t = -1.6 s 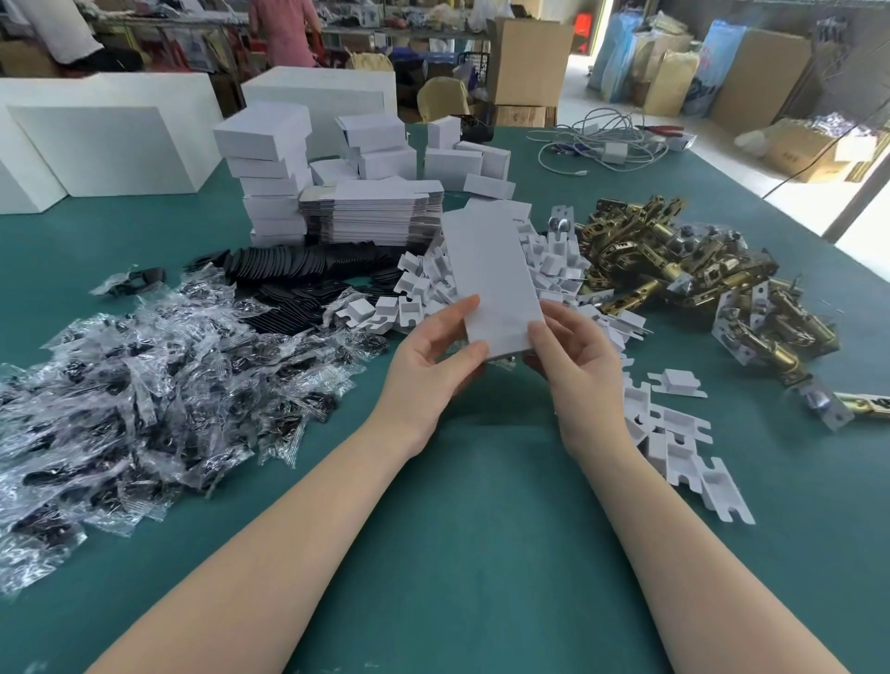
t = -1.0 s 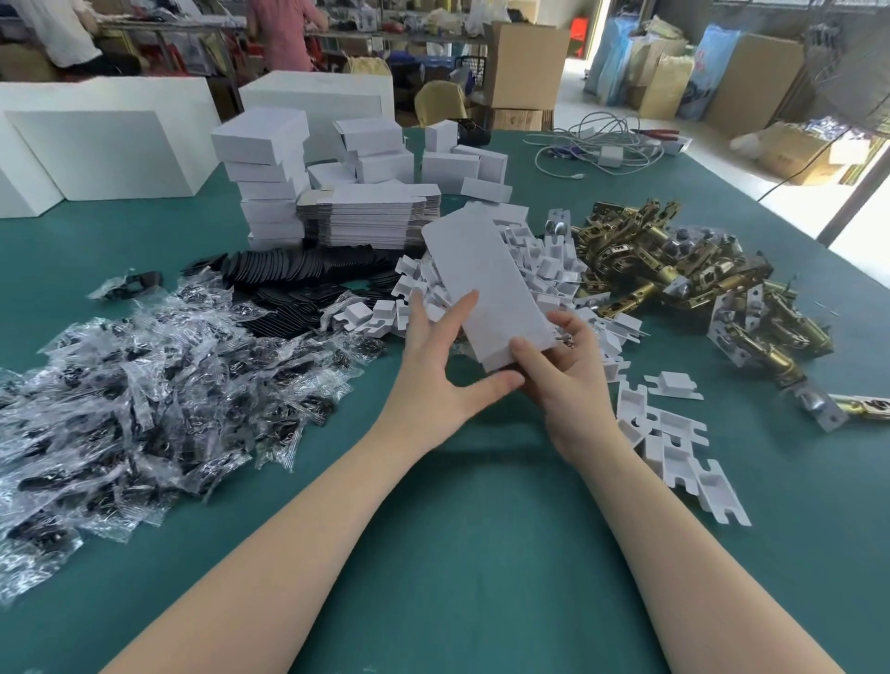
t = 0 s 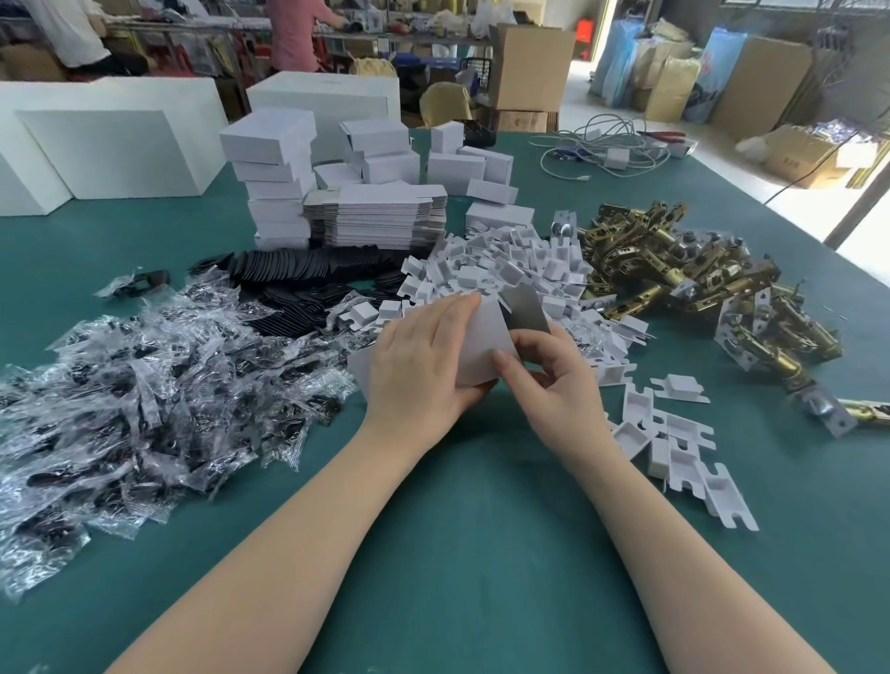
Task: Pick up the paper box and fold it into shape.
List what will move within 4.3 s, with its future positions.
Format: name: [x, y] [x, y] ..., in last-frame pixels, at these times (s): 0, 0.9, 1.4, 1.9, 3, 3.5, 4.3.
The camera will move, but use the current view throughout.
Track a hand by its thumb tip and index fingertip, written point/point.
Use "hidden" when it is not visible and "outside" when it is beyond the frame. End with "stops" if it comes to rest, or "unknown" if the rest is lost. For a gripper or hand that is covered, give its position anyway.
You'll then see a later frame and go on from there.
left hand: [487, 381]/[464, 298] [494, 381]/[471, 297] [489, 373]/[460, 294] [490, 369]/[454, 287] [492, 366]/[449, 279] [492, 372]/[450, 278] [479, 381]/[476, 292]
right hand: [493, 357]/[492, 346] [521, 332]/[529, 328] [514, 337]/[511, 307] [517, 336]/[517, 328] [520, 336]/[516, 324] [520, 346]/[527, 319] [460, 382]/[513, 287]

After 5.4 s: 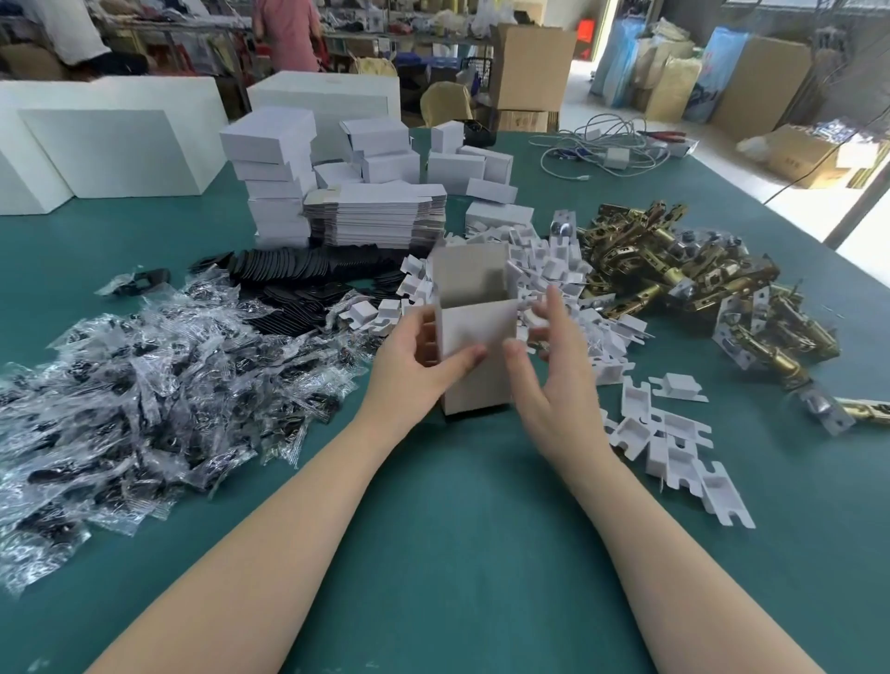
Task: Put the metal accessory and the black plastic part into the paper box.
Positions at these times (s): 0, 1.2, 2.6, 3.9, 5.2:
brass door latch: hidden [746, 381] [699, 208] hidden hidden
left hand: [488, 349]/[456, 312] [470, 356]/[456, 314] stops
right hand: [507, 338]/[545, 284] [741, 394]/[711, 373] [716, 189]/[711, 176] [519, 277]/[519, 267] [492, 333]/[526, 277]

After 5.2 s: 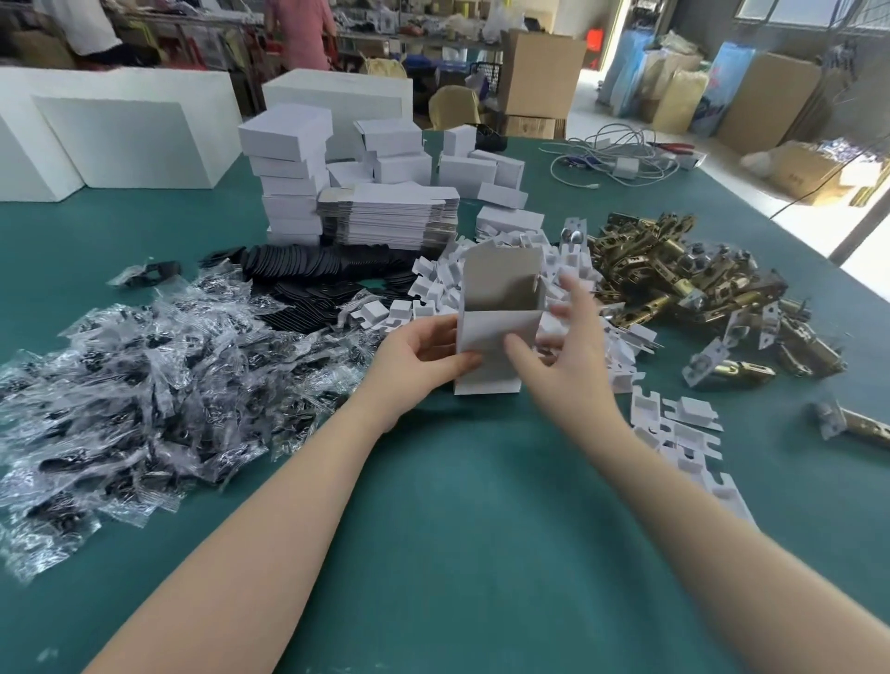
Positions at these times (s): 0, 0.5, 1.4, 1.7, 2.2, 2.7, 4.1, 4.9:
black plastic plate: hidden hidden [354, 197] [409, 193] [462, 227] [517, 237] [504, 273] hidden
left hand: [477, 359]/[477, 319] [377, 258]/[366, 225] [323, 183]/[339, 193] [406, 175]/[400, 188] [480, 224]/[496, 207] [514, 229]/[534, 197] [501, 271]/[524, 268] [498, 282]/[511, 302]
right hand: [506, 337]/[542, 283] [487, 369]/[511, 324] [484, 364]/[505, 324] [484, 365]/[507, 326] [482, 367]/[501, 329] [480, 363]/[498, 326] [500, 337]/[517, 308] [500, 336]/[514, 308]

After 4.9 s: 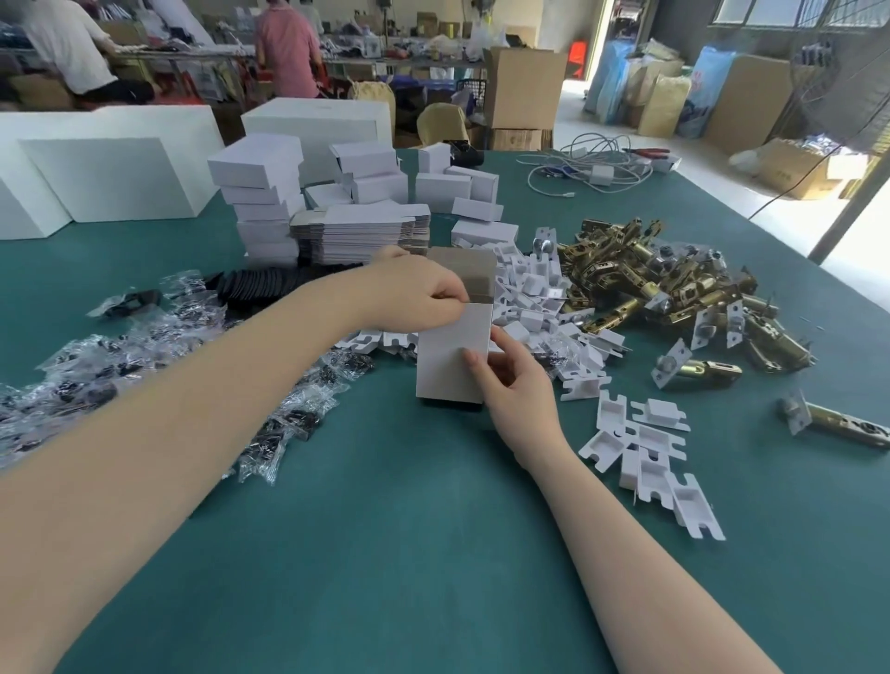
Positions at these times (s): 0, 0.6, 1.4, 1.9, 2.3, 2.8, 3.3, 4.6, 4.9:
white paper box: [453, 341] [454, 345] [456, 347] [455, 356] [456, 357] [450, 356] [450, 360] [460, 327] [438, 320]
left hand: [458, 296]/[473, 314] [417, 334]/[416, 292] [422, 311]/[417, 270] [431, 334]/[439, 319] [434, 332]/[440, 316] [430, 318]/[435, 294] [429, 324]/[434, 314] [438, 362]/[420, 331] [425, 342]/[426, 334]
right hand: [465, 348]/[476, 320] [486, 345]/[498, 295] [483, 315]/[481, 275] [480, 338]/[475, 318] [476, 336]/[475, 318] [474, 326]/[477, 307] [478, 323]/[476, 315] [453, 374]/[463, 352] [465, 345]/[454, 340]

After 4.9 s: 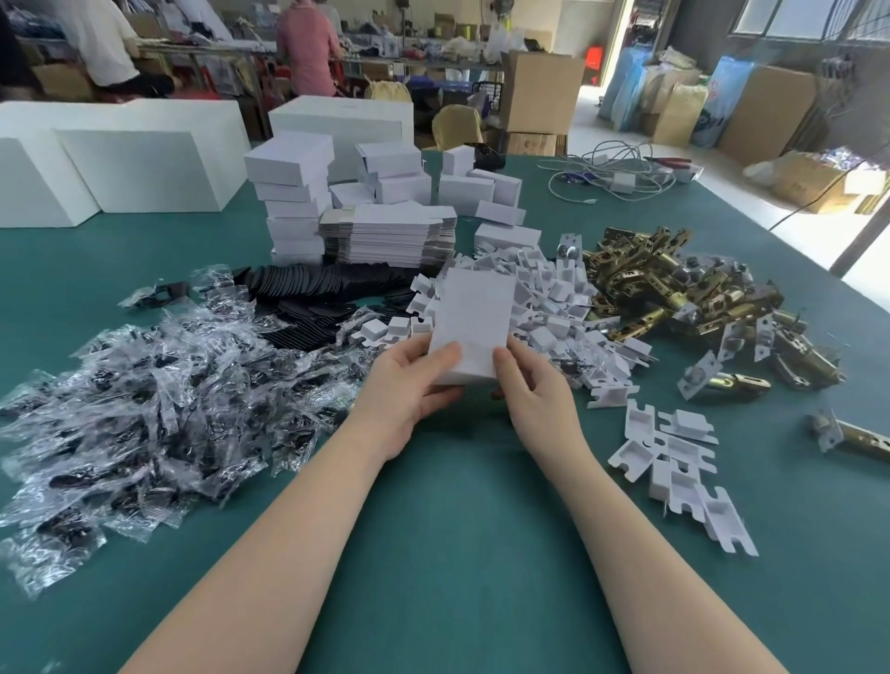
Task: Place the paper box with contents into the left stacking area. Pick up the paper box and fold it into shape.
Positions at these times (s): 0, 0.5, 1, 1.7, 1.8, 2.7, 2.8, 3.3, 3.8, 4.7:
white paper box: [471, 324] [257, 65] [281, 124] [288, 128] [279, 133] stops
white paper box blank: hidden [393, 202] [393, 202] [393, 202] [393, 202] [426, 102] [458, 140] [468, 328] [478, 304] [475, 310]
left hand: [457, 345]/[457, 337] [237, 56]/[237, 81] [244, 108]/[216, 120] [235, 104]/[237, 147] [215, 87]/[184, 112] [398, 110]/[410, 136] [424, 155]/[442, 175] [438, 337]/[459, 329] [482, 331]/[459, 300] [477, 363]/[461, 320]
right hand: [496, 350]/[484, 344] [485, 355]/[474, 368] [481, 363]/[477, 374] [477, 365]/[473, 373] [476, 366]/[472, 378] [475, 366]/[472, 383] [484, 355]/[475, 374] [530, 348]/[526, 326] [513, 350]/[510, 350] [491, 368]/[502, 315]

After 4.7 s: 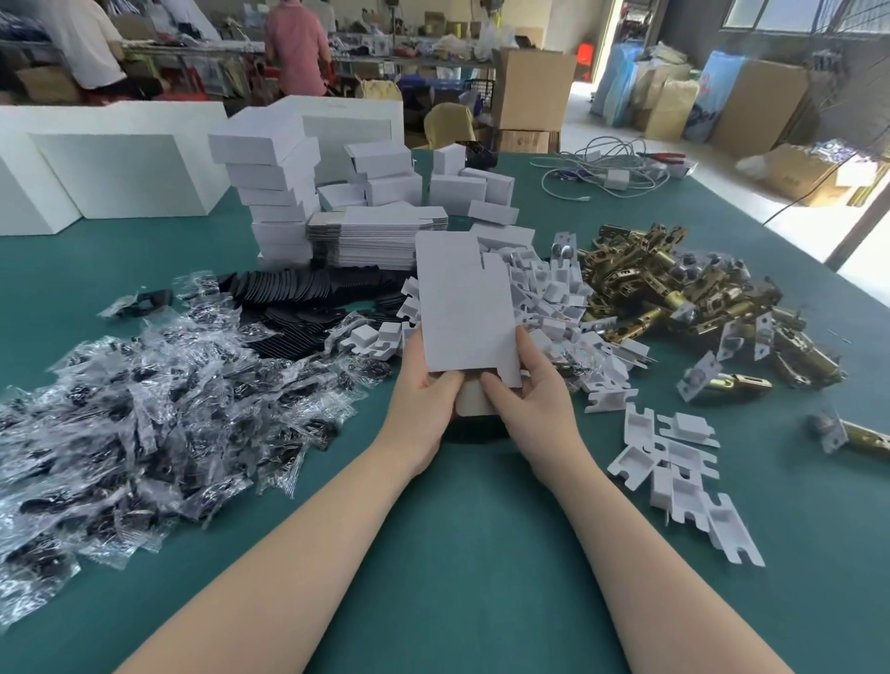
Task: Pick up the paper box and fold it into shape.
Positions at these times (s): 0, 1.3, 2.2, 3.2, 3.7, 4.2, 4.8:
white paper box blank: [467, 314] [479, 332] [487, 361] [483, 378] [489, 375] [474, 330] [494, 337]
left hand: [471, 369]/[453, 325] [459, 332]/[443, 320] [455, 342]/[470, 355] [443, 342]/[447, 359] [447, 341]/[451, 330] [469, 349]/[434, 308] [468, 365]/[471, 325]
right hand: [485, 374]/[495, 320] [519, 366]/[507, 326] [525, 341]/[520, 382] [527, 343]/[515, 373] [540, 342]/[527, 350] [473, 363]/[490, 307] [535, 341]/[516, 311]

